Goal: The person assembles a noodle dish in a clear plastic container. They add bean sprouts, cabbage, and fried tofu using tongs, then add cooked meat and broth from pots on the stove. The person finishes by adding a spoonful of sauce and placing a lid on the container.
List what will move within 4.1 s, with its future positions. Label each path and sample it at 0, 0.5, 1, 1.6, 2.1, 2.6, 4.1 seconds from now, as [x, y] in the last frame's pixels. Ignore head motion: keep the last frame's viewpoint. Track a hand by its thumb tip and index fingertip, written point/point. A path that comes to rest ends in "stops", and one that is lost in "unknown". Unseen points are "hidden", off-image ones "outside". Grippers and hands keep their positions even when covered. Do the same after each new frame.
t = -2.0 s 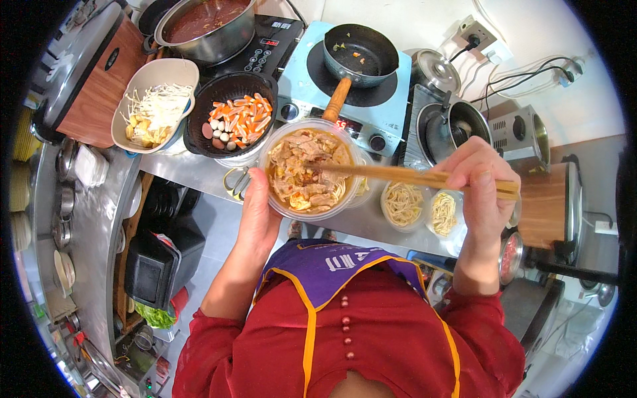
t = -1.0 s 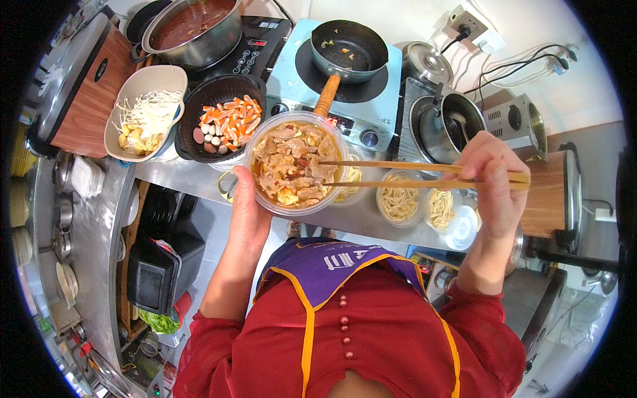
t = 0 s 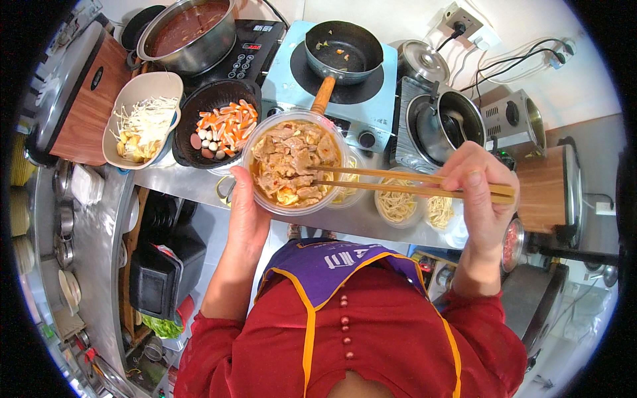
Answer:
clear plastic container of noodles, meat and broth: [296, 163] [298, 164] [294, 163] [298, 164] [299, 164] [301, 164] [344, 170]
pair of long wooden chopsticks: [411, 183] [404, 175] [410, 189] [399, 192] [404, 183] [420, 175] [485, 118]
right hand: [465, 170]/[451, 188] [463, 164]/[445, 183] [483, 171]/[456, 191] [487, 180]/[449, 198] [486, 161]/[456, 184] [495, 164]/[465, 183] [481, 113]/[476, 116]

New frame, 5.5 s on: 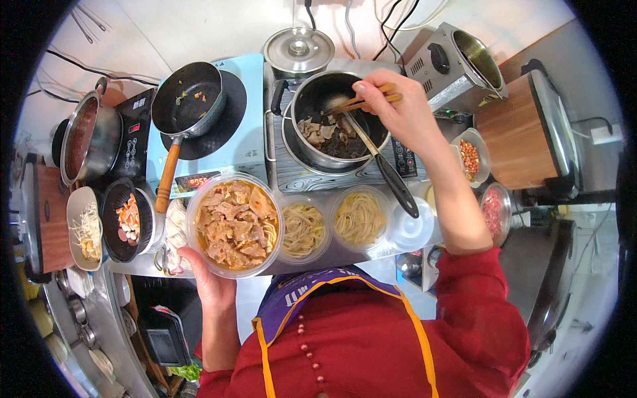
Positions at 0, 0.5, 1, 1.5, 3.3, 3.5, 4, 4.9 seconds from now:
clear plastic container of noodles, meat and broth: [235, 225] [228, 228] [230, 222] hidden [243, 212] [240, 213] [234, 216] [216, 234]
pair of long wooden chopsticks: [362, 102] [377, 97] [371, 113] [398, 116] [336, 182] [325, 199] [309, 190] [192, 118]
right hand: [357, 86]/[362, 91] [373, 71]/[376, 89] [367, 84]/[373, 95] [438, 82]/[429, 106] [417, 152]/[394, 175] [416, 172]/[389, 189] [381, 157]/[365, 179] [206, 127]/[188, 126]

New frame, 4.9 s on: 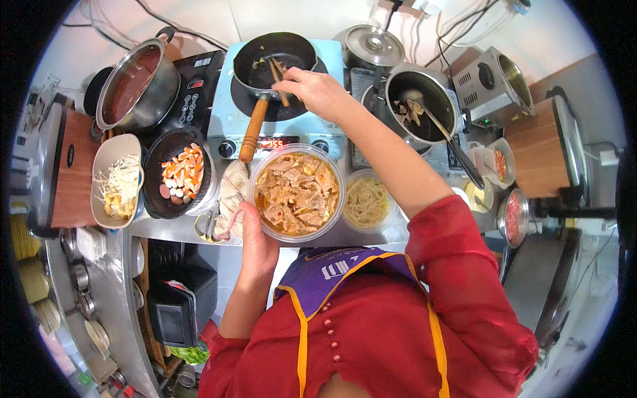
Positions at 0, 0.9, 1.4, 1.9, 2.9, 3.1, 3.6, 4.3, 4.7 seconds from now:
clear plastic container of noodles, meat and broth: [297, 193] [412, 216] [426, 211] [438, 207] hidden hidden [443, 205] [458, 200] [451, 195]
small dark gray spoon: [482, 201] [477, 204] [473, 197] [465, 200] [487, 199] [477, 201] [491, 200] [508, 202] [492, 203]
left hand: [240, 202]/[268, 181] [385, 196]/[400, 193] unknown
right hand: [297, 91]/[281, 85] [487, 213]/[479, 215] [487, 205]/[488, 202] [478, 207]/[477, 207] [491, 206]/[493, 204] [483, 208]/[485, 205] [498, 209]/[494, 208] [506, 210]/[508, 208] [493, 208]/[492, 208]

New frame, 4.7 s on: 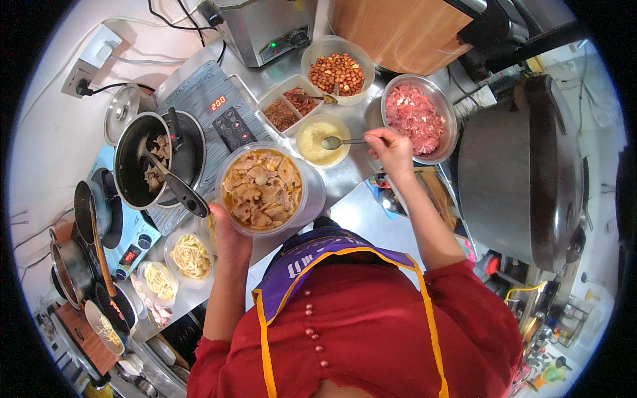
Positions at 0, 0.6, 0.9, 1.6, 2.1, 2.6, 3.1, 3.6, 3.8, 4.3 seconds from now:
clear plastic container of noodles, meat and broth: [262, 189] [282, 174] [270, 181] [263, 183] [273, 167] [283, 154] [283, 155] [275, 166] [265, 184] [253, 192]
small dark gray spoon: [343, 142] [308, 157] [334, 141] stops
small shiny metal spoon: [317, 98] [317, 98] [317, 98] [313, 94] [319, 91] [303, 127] [299, 129] [309, 86] [330, 76] [331, 76]
left hand: [206, 205]/[242, 181] [220, 183]/[256, 162] [212, 192]/[247, 172] [209, 203]/[238, 178] [219, 182]/[248, 162] [223, 167]/[257, 146] [222, 168]/[256, 147] [218, 182]/[250, 162] [207, 200]/[239, 176] [203, 212]/[229, 188]
right hand: [366, 137]/[366, 136] [366, 144]/[360, 138] [367, 137]/[367, 128] [327, 91]/[323, 90] [354, 82]/[341, 87] [347, 121]/[334, 120] [348, 118]/[334, 120] [357, 90]/[344, 89] [328, 104]/[323, 96] [309, 108]/[306, 107]

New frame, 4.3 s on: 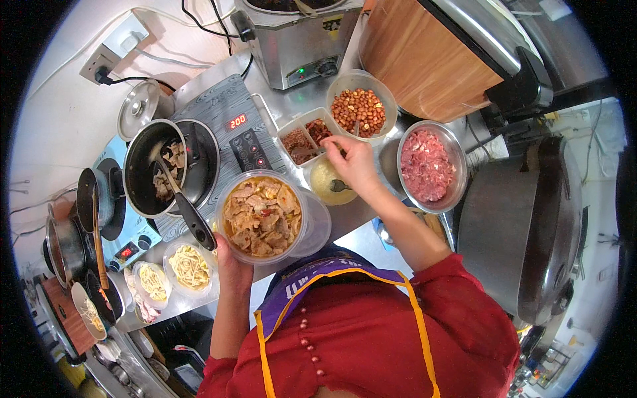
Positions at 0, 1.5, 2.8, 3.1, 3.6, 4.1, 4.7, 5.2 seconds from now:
clear plastic container of noodles, meat and broth: [261, 217] [290, 210] [252, 102] [252, 100] [255, 101] [253, 96] [242, 94] [235, 91]
long steel ladle: [305, 7] [305, 7] outside [331, 4] [362, 25] [368, 28] [326, 34] [326, 42]
left hand: [209, 230]/[237, 208] [231, 218]/[268, 199] [181, 117]/[228, 95] [183, 114]/[228, 92] [181, 116]/[227, 93] [176, 110]/[226, 84] [174, 109]/[217, 89] [167, 107]/[211, 85]
right hand: [328, 144]/[325, 141] [334, 109]/[342, 78] outside outside [531, 31]/[490, 22] [553, 79]/[511, 62] [514, 199]/[494, 150] [479, 96]/[452, 77]

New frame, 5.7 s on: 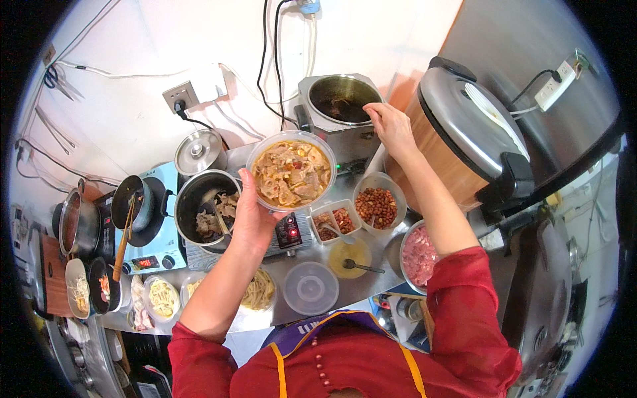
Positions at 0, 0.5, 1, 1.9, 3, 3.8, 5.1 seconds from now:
clear plastic container of noodles, meat and broth: [291, 172] [297, 175] [299, 181] [245, 182] [129, 293] [124, 349] [158, 346]
long steel ladle: [356, 110] [385, 130] [365, 186] [352, 107] [354, 113] hidden hidden
left hand: [241, 168]/[274, 161] [247, 172]/[279, 165] [245, 174]/[279, 166] [184, 188]/[228, 167] [108, 319]/[121, 298] [115, 378]/[118, 355] [130, 359]/[145, 338]
right hand: [372, 110]/[370, 105] [463, 145]/[444, 141] [434, 246]/[427, 232] [366, 123]/[362, 117] [353, 171]/[371, 169] [391, 150]/[392, 143] [347, 273]/[351, 274]

